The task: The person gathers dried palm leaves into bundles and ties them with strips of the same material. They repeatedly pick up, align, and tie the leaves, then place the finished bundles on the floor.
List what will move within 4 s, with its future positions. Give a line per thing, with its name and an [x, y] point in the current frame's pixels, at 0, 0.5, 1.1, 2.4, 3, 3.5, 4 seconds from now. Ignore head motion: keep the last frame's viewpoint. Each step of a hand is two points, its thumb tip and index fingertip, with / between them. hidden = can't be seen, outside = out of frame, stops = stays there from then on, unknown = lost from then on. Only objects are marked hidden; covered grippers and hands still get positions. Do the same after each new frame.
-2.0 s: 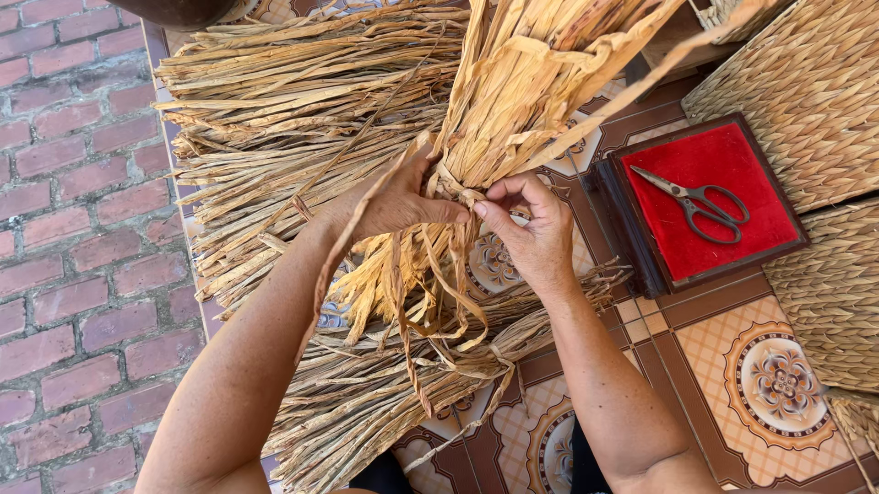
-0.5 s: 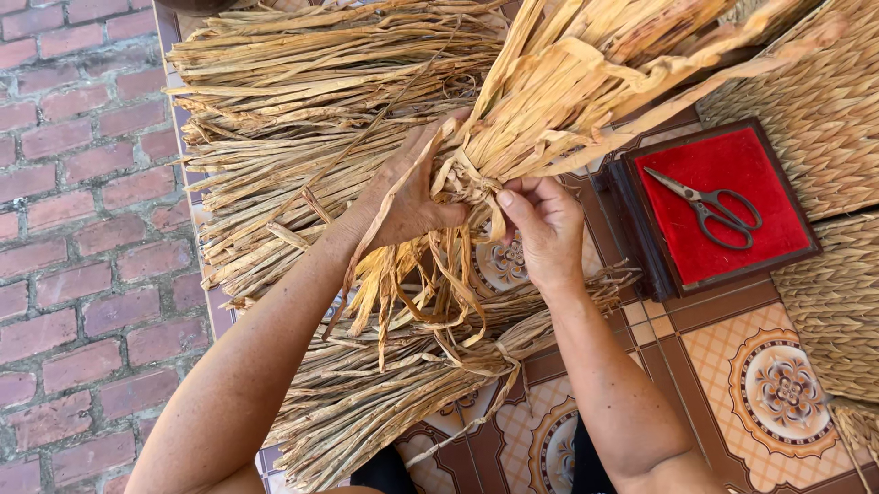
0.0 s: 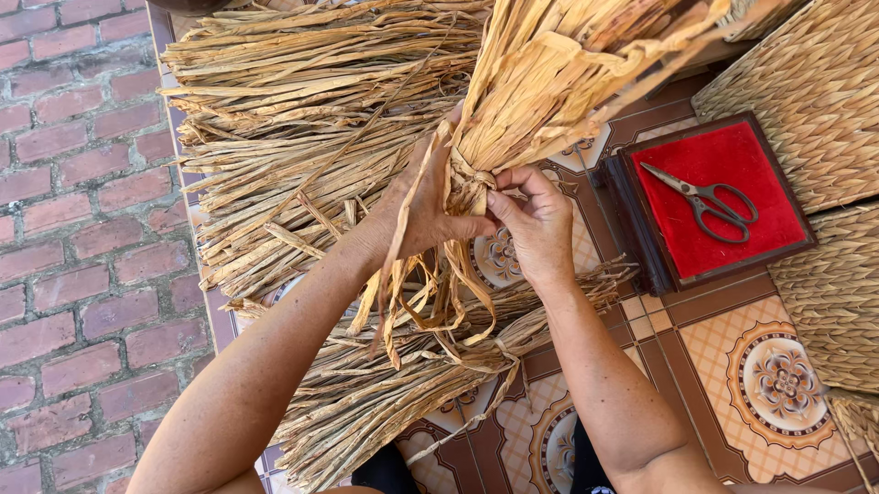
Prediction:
thick golden bundle of dried leaves: [478, 154] [479, 153] [441, 148] [447, 149] [451, 149] [437, 147] [440, 149]
dried leaf tying strip: [474, 185] [476, 187] [482, 184] [519, 153] [523, 159] [486, 192] [473, 204]
left hand: [494, 240]/[456, 104] [493, 214]/[480, 131] [475, 152]/[467, 128] [492, 154]/[488, 129] [489, 148]/[487, 140] [475, 146]/[477, 142] [475, 148]/[473, 133]
right hand: [489, 194]/[493, 185] [486, 194]/[499, 188] [495, 194]/[500, 188] [557, 149]/[555, 164] [576, 153]/[563, 156] [518, 216]/[529, 208] [502, 208]/[488, 209]

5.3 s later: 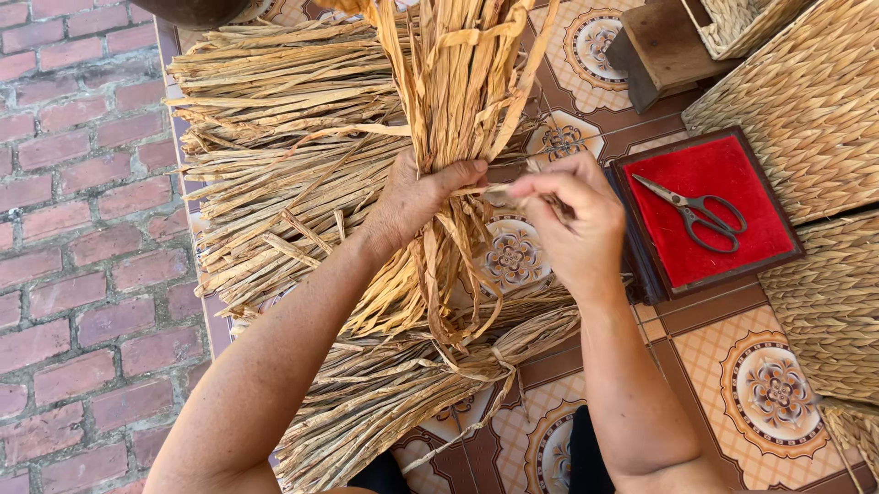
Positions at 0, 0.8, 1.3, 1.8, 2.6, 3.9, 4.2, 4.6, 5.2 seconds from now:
thick golden bundle of dried leaves: [442, 165] [443, 159] [374, 97] [301, 91] [425, 149] hidden [271, 158] [163, 234] [313, 205]
dried leaf tying strip: [488, 189] [445, 222] hidden hidden [447, 200] [489, 200] [434, 206] hidden hidden
left hand: [481, 167]/[480, 163] [474, 164]/[476, 163] [408, 102]/[395, 82] [334, 71]/[318, 39] [459, 167]/[459, 146] unknown
right hand: [523, 200]/[515, 194] [445, 220]/[459, 215] [353, 327]/[347, 315] unknown

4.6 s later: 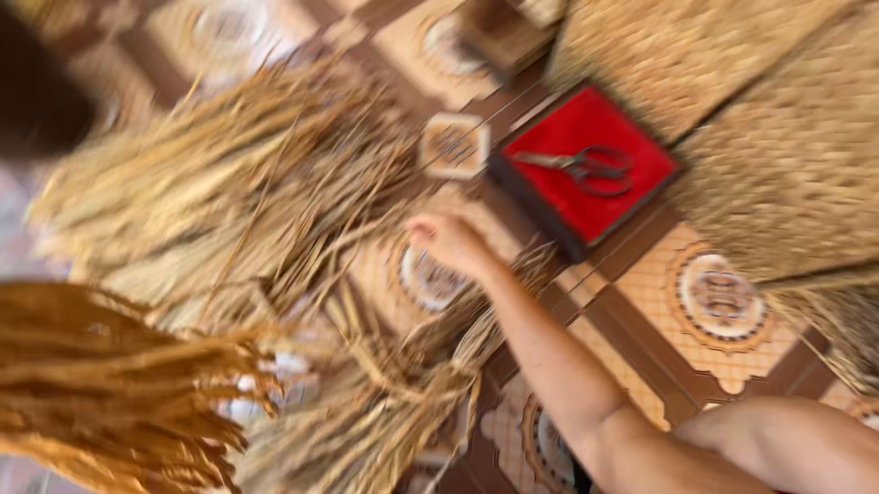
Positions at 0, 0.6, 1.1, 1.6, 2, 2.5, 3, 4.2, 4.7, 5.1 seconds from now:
thick golden bundle of dried leaves: [89, 377] [230, 289] [200, 328] [312, 359] [308, 370] [341, 357] [353, 363] [362, 378] [354, 363] [353, 348]
slim tied bundle of dried leaves: [498, 332] [498, 332] [382, 427] [420, 492] outside outside stops
left hand: [18, 311]/[11, 310] [279, 282]/[263, 266] [247, 315]/[230, 294] [380, 333]/[373, 321] [387, 345]/[368, 330] [446, 388]/[418, 353] [458, 408]/[455, 384] [457, 403]/[424, 365] [457, 396]/[425, 360] [456, 389]/[423, 352]
right hand: [412, 234]/[405, 229] [399, 316]/[405, 294] [419, 436]/[402, 420] outside/[413, 492] [440, 469]/[433, 460] [382, 317]/[369, 301] [399, 297]/[387, 282] [401, 319]/[376, 326] [371, 288]/[345, 270] [381, 300]/[352, 278]

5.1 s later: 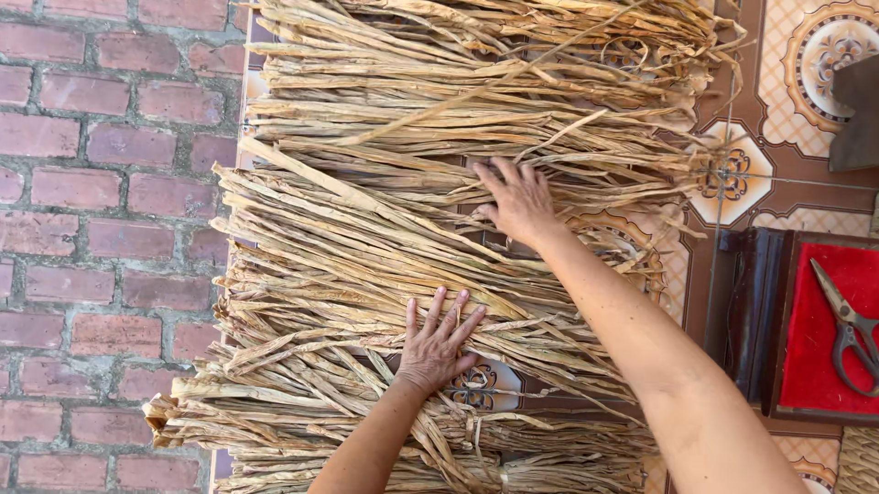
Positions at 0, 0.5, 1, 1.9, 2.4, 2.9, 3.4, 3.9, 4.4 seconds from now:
thick golden bundle of dried leaves: [439, 261] [403, 249] [401, 276] [400, 395] [400, 395] outside outside stops
slim tied bundle of dried leaves: [364, 409] [364, 409] [364, 409] [364, 409] [397, 420] [388, 463] [395, 458] [406, 447] [403, 451]
pale tied bundle of dried leaves: [439, 469] [439, 469] [439, 469] [439, 469] outside outside outside outside outside
dried leaf tying strip: hidden hidden hidden hidden hidden outside outside [427, 481] outside
left hand: [480, 359]/[483, 307] [472, 361]/[478, 305] [468, 361]/[475, 305] [403, 422]/[394, 364] [408, 471]/[431, 439] outside outside outside outside
right hand: [480, 213]/[475, 166] [471, 212]/[471, 166] [463, 215]/[465, 171] [530, 349]/[517, 321] [492, 468]/[482, 425] [481, 392]/[474, 361] outside/[469, 463] outside/[448, 440] outside/[432, 454]

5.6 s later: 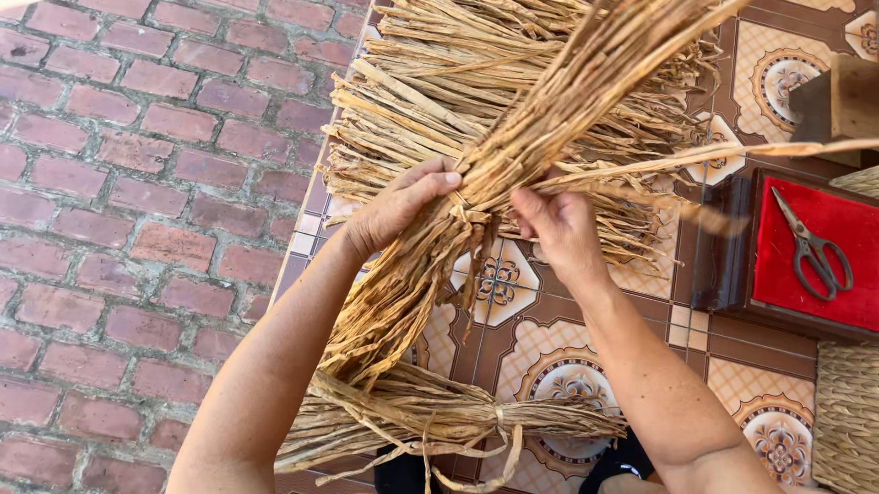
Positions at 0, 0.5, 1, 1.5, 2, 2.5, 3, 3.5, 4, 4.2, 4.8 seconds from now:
slim tied bundle of dried leaves: [474, 199] [485, 206] [477, 209] [451, 186] [453, 190] [459, 200] [461, 193] [437, 188] [445, 185] [435, 189] [441, 198]
dried leaf tying strip: [463, 210] [471, 212] [470, 208] [448, 177] [461, 180] [466, 200] [463, 207] [459, 214] [458, 214] [457, 226] [476, 225]
left hand: [455, 177]/[468, 183] [461, 217]/[484, 179] [474, 245]/[474, 174] [454, 200]/[449, 156] [460, 218]/[436, 144] [457, 230]/[446, 148] [492, 212]/[454, 108] [470, 182]/[453, 161] [467, 190]/[457, 160] [462, 192]/[455, 159] [469, 198]/[466, 162]
right hand: [515, 197]/[511, 205] [522, 176]/[525, 174] [519, 172]/[525, 185] [524, 180]/[522, 175] [477, 210]/[482, 194] [476, 215]/[485, 212] [465, 227]/[462, 211] [459, 227]/[463, 221] [461, 231]/[461, 228] [460, 238]/[459, 236] [507, 204]/[488, 233]

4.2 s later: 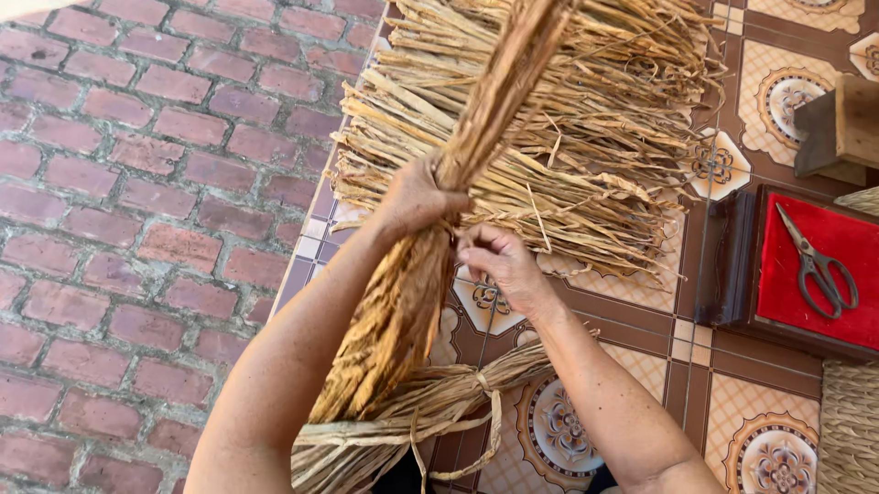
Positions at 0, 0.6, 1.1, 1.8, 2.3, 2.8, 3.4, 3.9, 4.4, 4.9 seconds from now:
slim tied bundle of dried leaves: [439, 199] [446, 208] [449, 202] [446, 207] [448, 208] [457, 216] [455, 217] [451, 215] [445, 220] [437, 216]
dried leaf tying strip: [460, 236] [479, 235] [479, 222] [474, 247] [469, 243] [465, 261] [471, 262] [465, 267] [455, 253] [453, 246]
left hand: [465, 203]/[459, 171] [472, 209]/[469, 174] [473, 209]/[469, 182] [472, 218]/[474, 184] [469, 214]/[463, 189] [477, 215]/[464, 186] [477, 218]/[463, 190] [474, 213]/[459, 187] [472, 217]/[461, 188] [462, 213]/[450, 190]
right hand: [463, 248]/[462, 246] [509, 215]/[490, 243] [494, 226]/[483, 240] [489, 251]/[489, 246] [508, 239]/[504, 238] [467, 256]/[462, 263] [476, 256]/[485, 248] [466, 256]/[466, 242] [461, 262]/[469, 250] [448, 269]/[457, 266]

